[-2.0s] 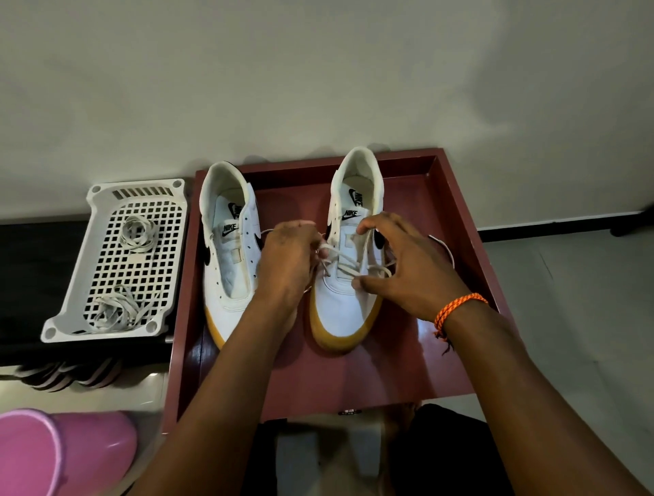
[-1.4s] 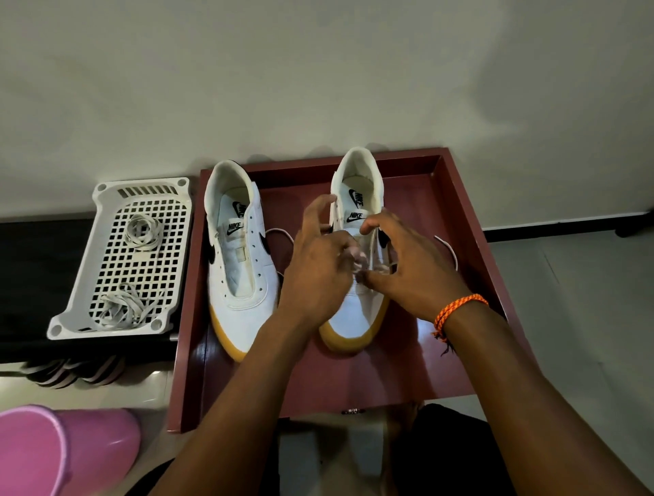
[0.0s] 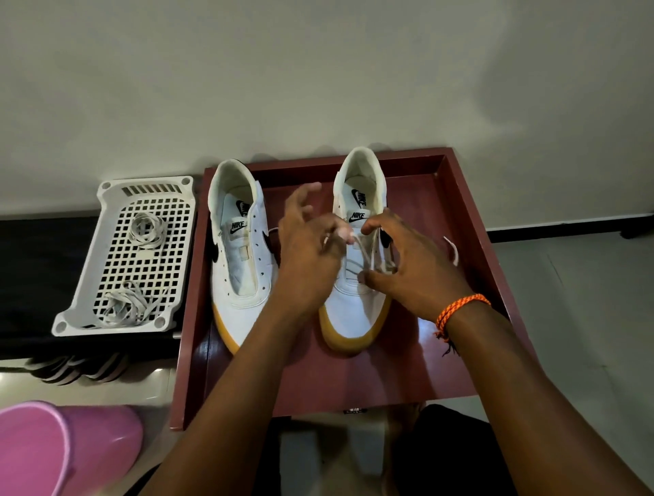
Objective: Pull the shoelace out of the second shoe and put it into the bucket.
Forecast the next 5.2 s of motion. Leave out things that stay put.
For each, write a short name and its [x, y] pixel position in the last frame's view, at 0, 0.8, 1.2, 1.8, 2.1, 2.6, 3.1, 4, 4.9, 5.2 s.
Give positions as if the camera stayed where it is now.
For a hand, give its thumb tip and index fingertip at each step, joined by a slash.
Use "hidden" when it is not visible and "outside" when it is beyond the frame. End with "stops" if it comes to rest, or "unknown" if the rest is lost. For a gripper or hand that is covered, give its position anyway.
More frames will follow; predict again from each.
white shoelace: [359, 248] [338, 241] [364, 264] [364, 265] [353, 240] [332, 265] [331, 263] [353, 267] [339, 271] [357, 260]
left hand: [344, 226]/[360, 226] [318, 223]/[332, 211] [357, 258]/[360, 261] [360, 265]/[366, 260] [333, 220]/[346, 231] [309, 215]/[322, 224] [321, 228]/[319, 218] [327, 240]/[332, 252] [328, 238]/[337, 249] [328, 239]/[339, 244]
right hand: [361, 275]/[365, 233] [359, 275]/[364, 233] [360, 272]/[363, 231] [359, 272]/[361, 232] [359, 275]/[363, 232] [360, 276]/[364, 234] [354, 278]/[346, 253] [374, 257]/[383, 257] [349, 265]/[347, 273] [380, 244]/[383, 246]

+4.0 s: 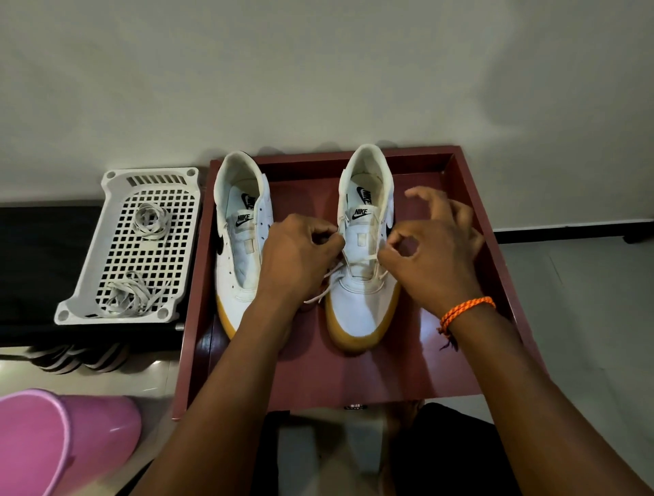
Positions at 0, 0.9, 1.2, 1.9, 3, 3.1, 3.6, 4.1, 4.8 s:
white shoelace: [360, 263] [345, 267] [364, 256] [364, 258] [367, 254] [371, 252] [362, 259] [350, 264] [360, 262]
left hand: [334, 235]/[338, 247] [334, 233]/[344, 244] [334, 234]/[345, 240] [333, 235]/[343, 243] [334, 235]/[346, 244] [334, 234]/[343, 243] [334, 235]/[345, 241] [333, 235]/[343, 249] [367, 227]/[346, 248]
right hand: [380, 253]/[390, 254] [356, 260]/[353, 268] [387, 241]/[390, 243] [384, 239]/[381, 236] [390, 238]/[396, 241] [404, 233]/[401, 230] [377, 248]/[384, 251] [355, 267]/[355, 267] [367, 251]/[368, 254]

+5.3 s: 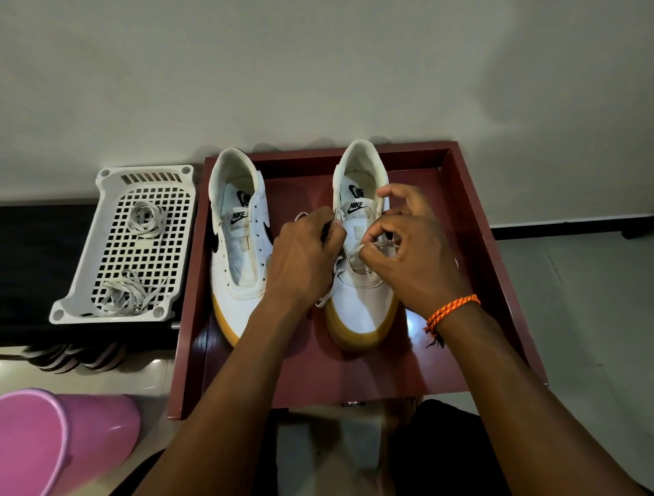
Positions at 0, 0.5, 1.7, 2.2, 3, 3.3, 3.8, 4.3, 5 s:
white shoelace: [356, 255] [359, 262] [346, 262] [361, 273] [348, 256] [353, 252] [368, 257] stops
left hand: [334, 217]/[328, 241] [334, 224]/[325, 247] [331, 224]/[324, 247] [358, 245]/[365, 242] [321, 227]/[318, 241] [329, 207]/[327, 198] [367, 244]/[369, 248] [372, 262]/[371, 258] [371, 260]/[369, 255]
right hand: [363, 247]/[366, 248] [371, 251]/[379, 257] [358, 263]/[358, 263] [408, 248]/[395, 207] [358, 293]/[377, 250] [359, 292]/[376, 250] [355, 292]/[371, 245] [357, 292]/[374, 247] [358, 291]/[377, 249]

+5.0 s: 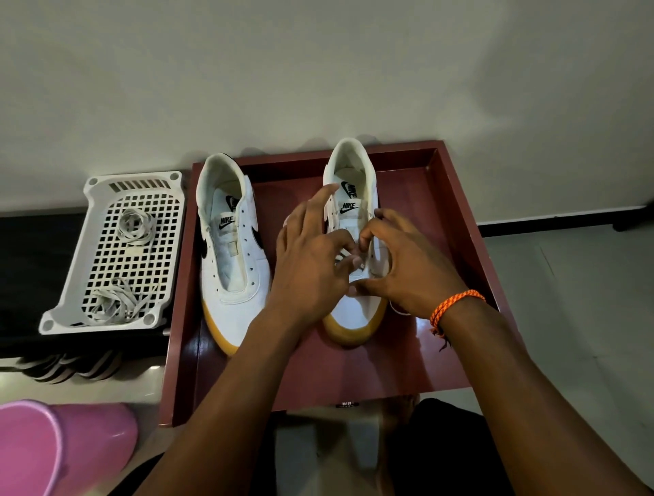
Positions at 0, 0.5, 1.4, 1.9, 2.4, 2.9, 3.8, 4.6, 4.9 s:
white shoelace: [357, 262] [356, 261] [354, 255] [356, 264] [356, 261] [360, 263] [355, 255] [323, 266] [332, 264]
left hand: [359, 260]/[357, 256] [359, 259]/[359, 254] [343, 237]/[348, 243] [354, 256]/[356, 255] [357, 262]/[357, 260] [360, 263]/[359, 258] [345, 239]/[344, 241] [304, 218]/[317, 220] [331, 217]/[327, 219]
right hand: [346, 293]/[364, 250] [347, 293]/[363, 250] [344, 293]/[362, 250] [346, 294]/[362, 251] [346, 293]/[361, 253] [346, 294]/[363, 251] [346, 295]/[362, 253] [346, 292]/[361, 257] [328, 268]/[343, 251]

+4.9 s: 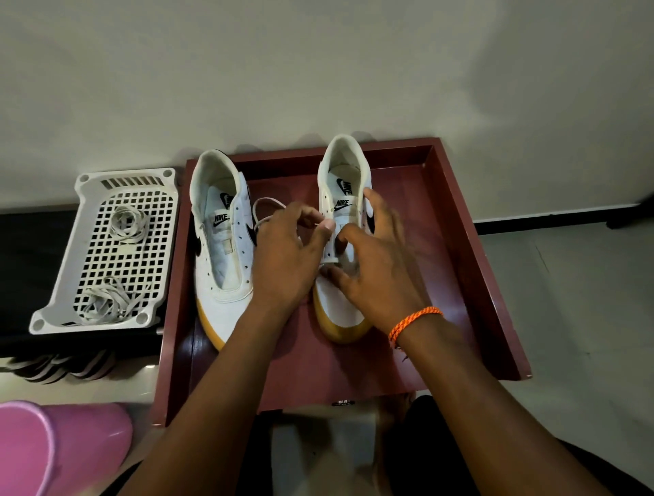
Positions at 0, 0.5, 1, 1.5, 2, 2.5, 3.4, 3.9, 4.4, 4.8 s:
white shoelace: [328, 262] [364, 239] [351, 253] [353, 223] [346, 255] [363, 249] [343, 255] [359, 254] [345, 260] [341, 253]
left hand: [327, 214]/[322, 217] [347, 239]/[342, 221] [331, 216]/[313, 234] [343, 240]/[323, 244] [338, 238]/[324, 244] [337, 239]/[326, 245] [334, 237]/[325, 247] [334, 239]/[326, 247] [327, 242]/[327, 247] [323, 242]/[325, 247]
right hand: [324, 266]/[339, 249] [395, 205]/[391, 213] [350, 258]/[341, 254] [344, 257]/[351, 268] [353, 258]/[343, 252] [394, 232]/[394, 235] [346, 259]/[340, 254] [384, 239]/[383, 241] [355, 254]/[358, 258] [355, 253]/[342, 241]

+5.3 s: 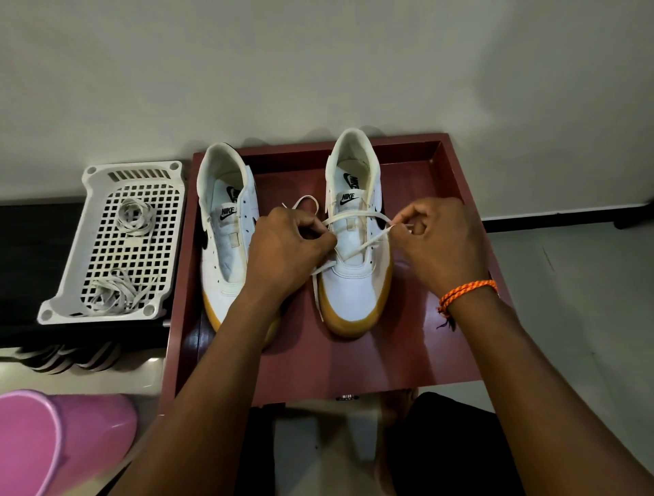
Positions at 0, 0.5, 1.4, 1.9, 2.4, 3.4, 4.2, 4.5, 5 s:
white Nike sneaker with gum sole: [354, 235] [353, 235] [355, 235] [354, 235] [369, 235] stops
white shoelace: [368, 243] [357, 249] [367, 241] [375, 229] [379, 241] [391, 242] [343, 188] [347, 213] [358, 242]
left hand: [329, 235]/[332, 242] [331, 234]/[331, 242] [329, 235]/[331, 242] [346, 231]/[336, 230] [370, 245]/[363, 251] [383, 240]/[379, 249] [284, 199]/[295, 208] [306, 235]/[296, 205] [313, 250]/[315, 241]
right hand: [397, 222]/[394, 226] [372, 241]/[372, 243] [406, 215]/[408, 221] [425, 201]/[418, 200] [414, 204]/[409, 199] [424, 218]/[418, 212] [389, 190]/[397, 197] [366, 219]/[361, 208] [378, 251]/[374, 239]

